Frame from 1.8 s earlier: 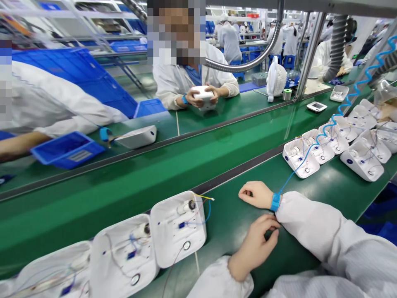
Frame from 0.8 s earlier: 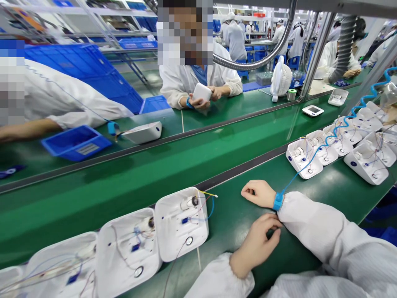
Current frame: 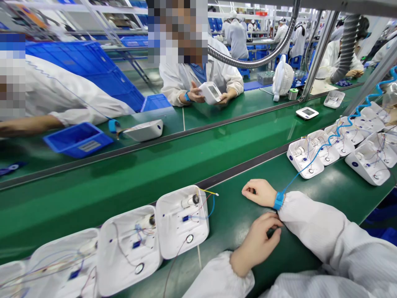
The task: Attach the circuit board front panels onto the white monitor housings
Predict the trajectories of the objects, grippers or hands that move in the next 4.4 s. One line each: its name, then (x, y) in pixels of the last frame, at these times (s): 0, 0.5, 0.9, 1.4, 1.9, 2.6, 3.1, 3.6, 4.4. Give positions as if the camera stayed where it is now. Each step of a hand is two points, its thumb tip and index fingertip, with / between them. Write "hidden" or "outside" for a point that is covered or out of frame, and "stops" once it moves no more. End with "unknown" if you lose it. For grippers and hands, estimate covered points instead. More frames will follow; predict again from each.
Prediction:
white monitor housing with wires: (305, 160) (305, 160) (305, 160) (305, 160) (305, 160) (305, 160) (303, 156) (274, 200) (284, 213)
front panel with screen and circuit board: (307, 113) (307, 113) (307, 113) (307, 113) (307, 113) (307, 113) (307, 113) (307, 113) (267, 132)
left hand: (278, 231)/(286, 230) (278, 231)/(285, 230) (277, 230)/(285, 230) (278, 230)/(285, 230) (278, 231)/(285, 231) (277, 230)/(285, 230) (267, 216)/(272, 213) (255, 205)/(257, 192) (257, 205)/(262, 204)
right hand: (243, 193)/(244, 195) (243, 193)/(244, 195) (243, 193)/(243, 195) (244, 193)/(243, 195) (244, 193)/(243, 195) (245, 192)/(243, 191) (290, 171)/(295, 159) (254, 167)/(252, 163) (274, 120)/(271, 126)

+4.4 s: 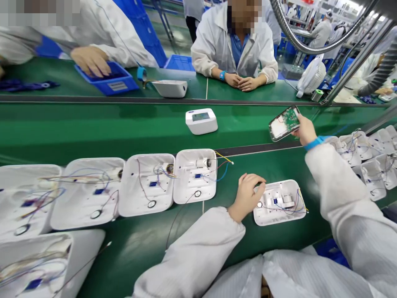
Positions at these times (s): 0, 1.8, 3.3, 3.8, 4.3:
front panel with screen and circuit board: (285, 124) (272, 200) hidden hidden (289, 199)
left hand: (261, 184)/(265, 185) (263, 221)/(268, 198) unknown
right hand: (296, 115)/(290, 120) (283, 188)/(281, 198) (277, 196)/(279, 205) (276, 195)/(281, 203) (276, 204)/(280, 172)

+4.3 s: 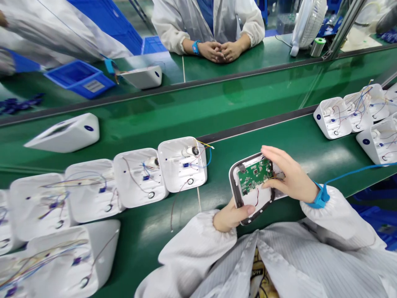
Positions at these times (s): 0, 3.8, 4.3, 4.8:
front panel with screen and circuit board: (252, 185) hidden (247, 178) (257, 180)
right hand: (259, 185)/(260, 151) (250, 186)/(251, 192) (250, 182)/(253, 176) (254, 185)/(252, 160)

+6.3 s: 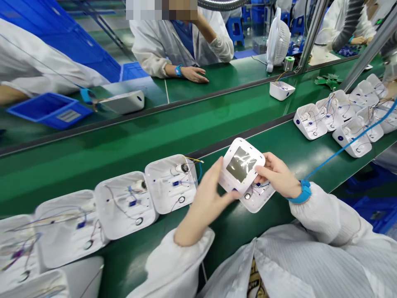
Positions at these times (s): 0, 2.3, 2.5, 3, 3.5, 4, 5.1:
white monitor housing with wires: (258, 192) (258, 192) (258, 192) (258, 192) (258, 192) (258, 192) (265, 187)
front panel with screen and circuit board: (241, 167) hidden (242, 177) (243, 177) (244, 178) (251, 178) (264, 181)
right hand: (253, 169)/(253, 164) (244, 174)/(248, 177) (246, 175)/(251, 176) (252, 185)/(248, 187) (255, 180)/(252, 185) (253, 174)/(253, 175) (279, 168)/(272, 173)

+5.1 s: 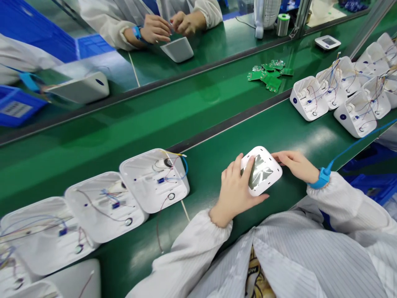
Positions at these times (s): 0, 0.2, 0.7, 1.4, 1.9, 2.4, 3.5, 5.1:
white monitor housing with wires: (259, 178) (255, 173) (240, 180) (246, 177) (247, 177) (239, 174) (243, 176) (226, 83)
front panel with screen and circuit board: (259, 171) (254, 166) (243, 177) (252, 169) (253, 165) (249, 164) (251, 165) (228, 73)
left hand: (267, 194)/(252, 156) (269, 187)/(242, 158) (229, 143)/(223, 134) (233, 147)/(234, 144) (266, 187)/(241, 148) (265, 189)/(246, 156) (257, 185)/(230, 154) (243, 172)/(242, 163)
right hand: (274, 157)/(267, 161) (265, 178)/(265, 153) (256, 174)/(247, 152) (251, 147)/(254, 149) (262, 159)/(275, 159) (239, 193)/(223, 168) (242, 139)/(243, 130) (237, 78)/(242, 77)

